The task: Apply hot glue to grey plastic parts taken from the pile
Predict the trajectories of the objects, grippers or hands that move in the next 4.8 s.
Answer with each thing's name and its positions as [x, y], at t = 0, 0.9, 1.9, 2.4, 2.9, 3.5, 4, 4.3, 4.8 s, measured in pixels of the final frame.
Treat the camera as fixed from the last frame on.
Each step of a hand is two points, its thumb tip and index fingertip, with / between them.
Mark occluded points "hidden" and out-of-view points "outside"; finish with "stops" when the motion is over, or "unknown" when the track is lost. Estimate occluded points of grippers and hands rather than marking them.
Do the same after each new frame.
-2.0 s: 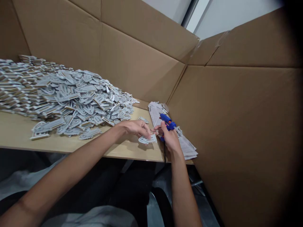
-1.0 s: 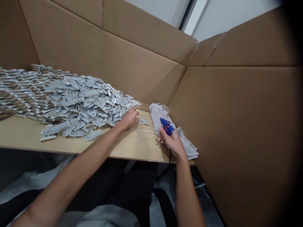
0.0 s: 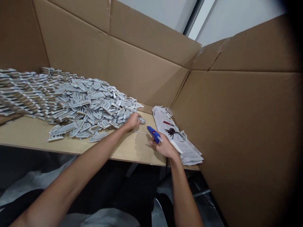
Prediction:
blue hot glue gun: [154, 134] [174, 127] [173, 128] [170, 126] [168, 128] [164, 130] stops
grey plastic part: [141, 120] [158, 129] [160, 127] [158, 126] [153, 124] stops
left hand: [142, 122]/[143, 119] [159, 135]/[157, 129] [162, 131]/[160, 126] [161, 130]/[159, 124] [154, 124]/[155, 123] [156, 128]/[156, 124] stops
right hand: [152, 142]/[152, 139] [161, 128]/[166, 129] [161, 130]/[164, 131] [159, 129]/[165, 131] [163, 129]/[164, 135] [160, 133]/[162, 134] stops

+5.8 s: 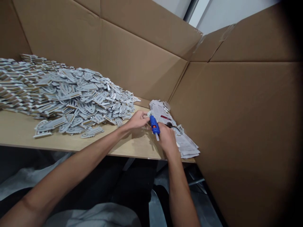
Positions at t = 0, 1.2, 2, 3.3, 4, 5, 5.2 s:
blue hot glue gun: [154, 124] [180, 118] [183, 117] [165, 123] [159, 125] [174, 118] [169, 121]
grey plastic part: [149, 116] [159, 128] [153, 118] [150, 121] [148, 122] [147, 134] [149, 132]
left hand: [151, 120]/[153, 122] [159, 129]/[156, 128] [154, 118]/[152, 119] [152, 118]/[147, 121] [151, 119]/[147, 123] [154, 134]/[150, 137] [155, 131]/[149, 135]
right hand: [157, 131]/[155, 130] [174, 117]/[168, 120] [178, 119]/[171, 122] [160, 127]/[159, 129] [154, 130]/[160, 133] [174, 117]/[167, 123] [164, 121]/[161, 129]

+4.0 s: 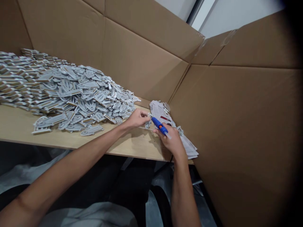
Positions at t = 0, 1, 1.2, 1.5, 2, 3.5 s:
blue hot glue gun: [160, 125] [175, 119] [169, 122] [172, 119] [171, 119] [162, 127]
grey plastic part: [149, 122] [147, 134] [150, 132] [148, 140] [147, 142] [138, 105]
left hand: [151, 119]/[147, 123] [154, 134]/[149, 137] [155, 131]/[149, 135] [155, 138]/[147, 140] [154, 141]/[145, 143] [140, 106]/[139, 105]
right hand: [154, 130]/[160, 134] [175, 118]/[167, 124] [165, 121]/[161, 130] [174, 119]/[166, 126] [172, 120]/[165, 126] [153, 134]/[157, 133]

